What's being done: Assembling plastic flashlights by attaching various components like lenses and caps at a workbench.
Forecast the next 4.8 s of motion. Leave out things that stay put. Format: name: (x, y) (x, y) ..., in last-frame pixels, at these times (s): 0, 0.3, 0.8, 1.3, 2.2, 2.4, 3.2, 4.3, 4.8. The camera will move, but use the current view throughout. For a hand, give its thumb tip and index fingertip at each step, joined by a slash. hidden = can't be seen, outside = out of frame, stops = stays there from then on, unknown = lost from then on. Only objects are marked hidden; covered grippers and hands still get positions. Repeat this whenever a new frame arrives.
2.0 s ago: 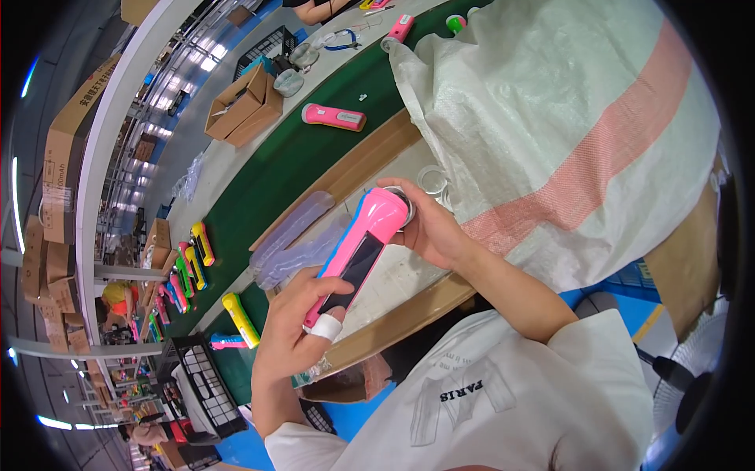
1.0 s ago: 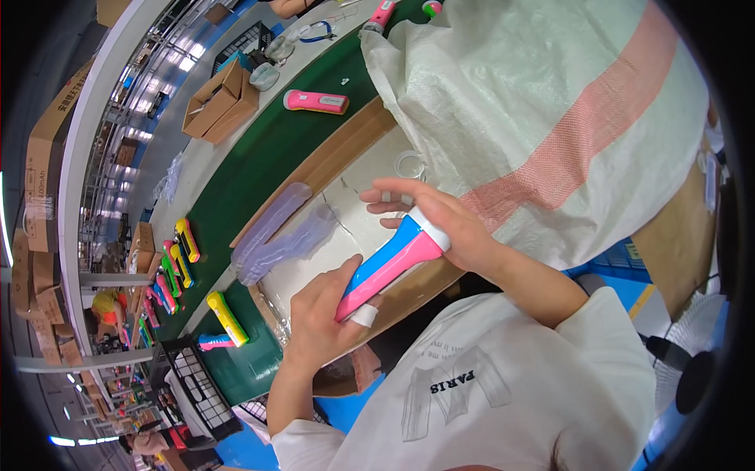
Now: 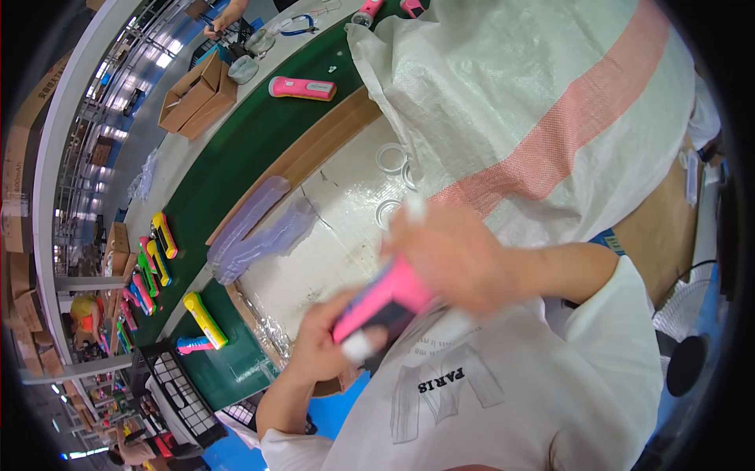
pink and blue flashlight: (382, 303) (376, 242) (407, 264) (401, 250) (381, 259) (377, 256) (342, 240) (398, 276) (354, 293)
white lens cap ring: (400, 199) (399, 200) (413, 212) (408, 207) (378, 244) (370, 254) (350, 176) (396, 230) (339, 295)
left hand: (380, 330)/(376, 281) (372, 272)/(361, 245) (425, 315)/(409, 274) (420, 285)/(399, 258) (395, 260)/(374, 234) (391, 262)/(374, 236) (324, 259)/(370, 235) (418, 311)/(399, 276) (389, 300)/(378, 268)
right hand: (409, 257)/(398, 261) (390, 171)/(372, 188) (414, 216)/(406, 207) (408, 203)/(403, 191) unknown

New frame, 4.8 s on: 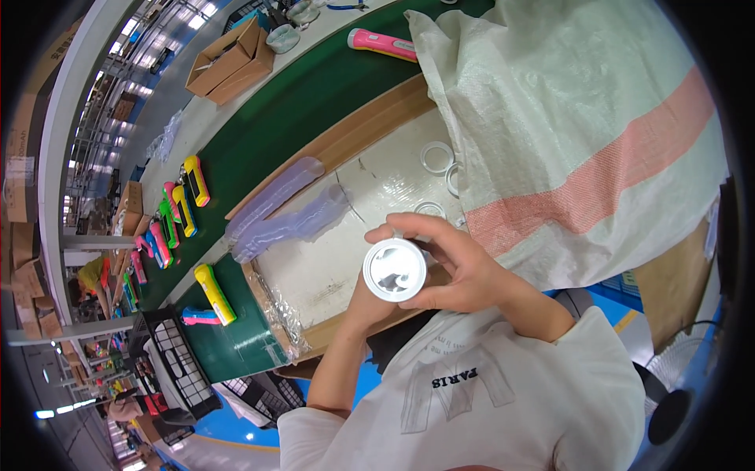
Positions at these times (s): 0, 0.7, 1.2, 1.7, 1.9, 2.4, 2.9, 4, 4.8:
pink and blue flashlight: (395, 271) (407, 264) (346, 155) (384, 36) stops
white lens cap ring: (394, 270) (389, 208) (346, 102) (315, 49) stops
short stack of clear lenses: hidden hidden hidden hidden hidden (703, 197) (703, 197) (719, 195) hidden
left hand: (424, 282)/(416, 250) (408, 296)/(422, 250) (332, 177)/(330, 162) (299, 183)/(306, 173) (335, 181)/(338, 175) (360, 188)/(361, 188) (375, 200)/(379, 197) (364, 207)/(368, 200) (387, 230)/(385, 224)
right hand: (405, 302)/(388, 216) (402, 250)/(399, 190) (415, 239)/(419, 214) (389, 234)/(392, 208) (390, 221)/(391, 176) (406, 232)/(405, 195) (709, 202)/(708, 201) (718, 202)/(718, 190) (347, 150)/(342, 130)

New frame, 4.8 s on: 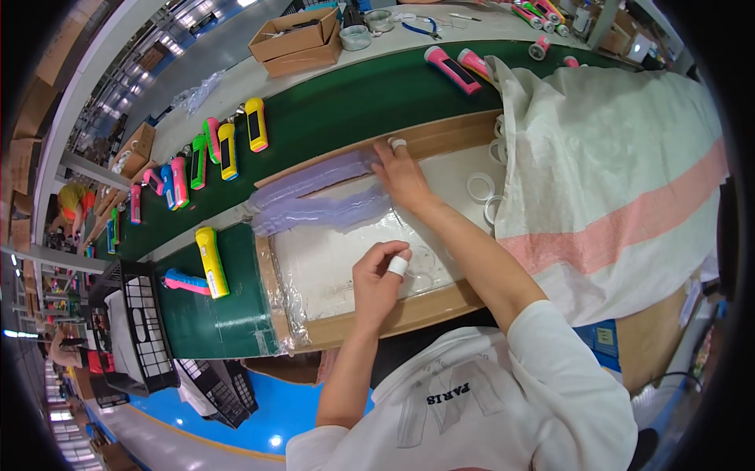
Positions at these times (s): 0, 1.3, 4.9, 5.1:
yellow and pink flashlight: (256, 124) (256, 124) (433, 254) (427, 256)
white lens cap ring: hidden (431, 204) (458, 217) (452, 219)
left hand: (405, 254)/(405, 248) (371, 163)/(368, 151) (416, 291)/(407, 251) (410, 292)/(401, 255)
right hand: (380, 163)/(380, 141) (436, 224)/(431, 177) (449, 191)/(420, 211) (454, 190)/(417, 205)

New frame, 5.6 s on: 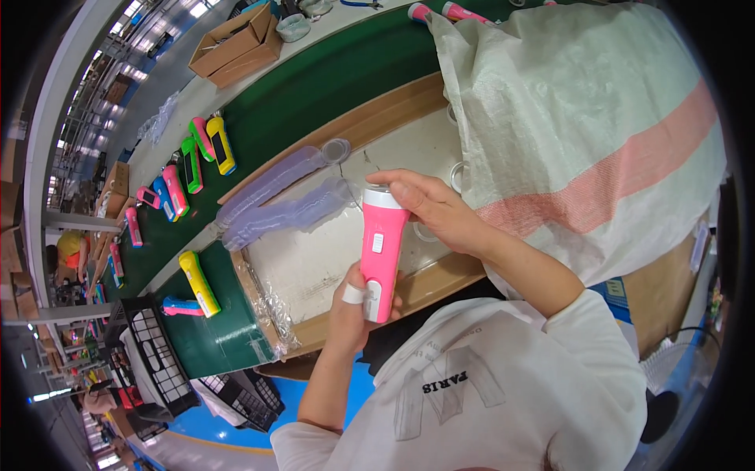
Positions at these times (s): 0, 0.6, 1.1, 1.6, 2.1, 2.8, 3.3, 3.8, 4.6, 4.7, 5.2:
yellow and pink flashlight: (381, 252) (396, 254) (426, 288) (394, 241) (313, 73) stops
yellow and blue flashlight: (221, 145) (221, 145) (221, 145) (221, 145) (221, 145) (221, 145) (233, 104) (289, 193) (328, 282) (358, 278) (373, 251)
white lens cap ring: (385, 197) (403, 195) (428, 229) (402, 195) (311, 45) stops
white lens cap ring: (426, 228) (426, 228) (426, 228) (426, 228) (416, 206) (361, 173) (371, 162) (379, 160) (413, 235) (437, 233) (419, 205)
left hand: (361, 270)/(380, 256) (374, 275)/(406, 260) (427, 339)/(451, 296) (413, 271)/(395, 243) (325, 170)/(325, 156) (286, 140)/(276, 129) (241, 151)/(244, 138) (242, 262)/(261, 240) (259, 321)/(280, 264) (293, 320)/(304, 268) (351, 279)/(353, 245)
right hand: (397, 182)/(367, 184) (401, 196)/(380, 181) (442, 233)/(426, 226) (409, 215)/(411, 190) (416, 232)/(420, 212) (374, 206)/(363, 151) (377, 199)/(371, 144) (377, 190)/(379, 132) (405, 269)/(383, 191) (404, 285)/(383, 199) (407, 177)/(377, 179)

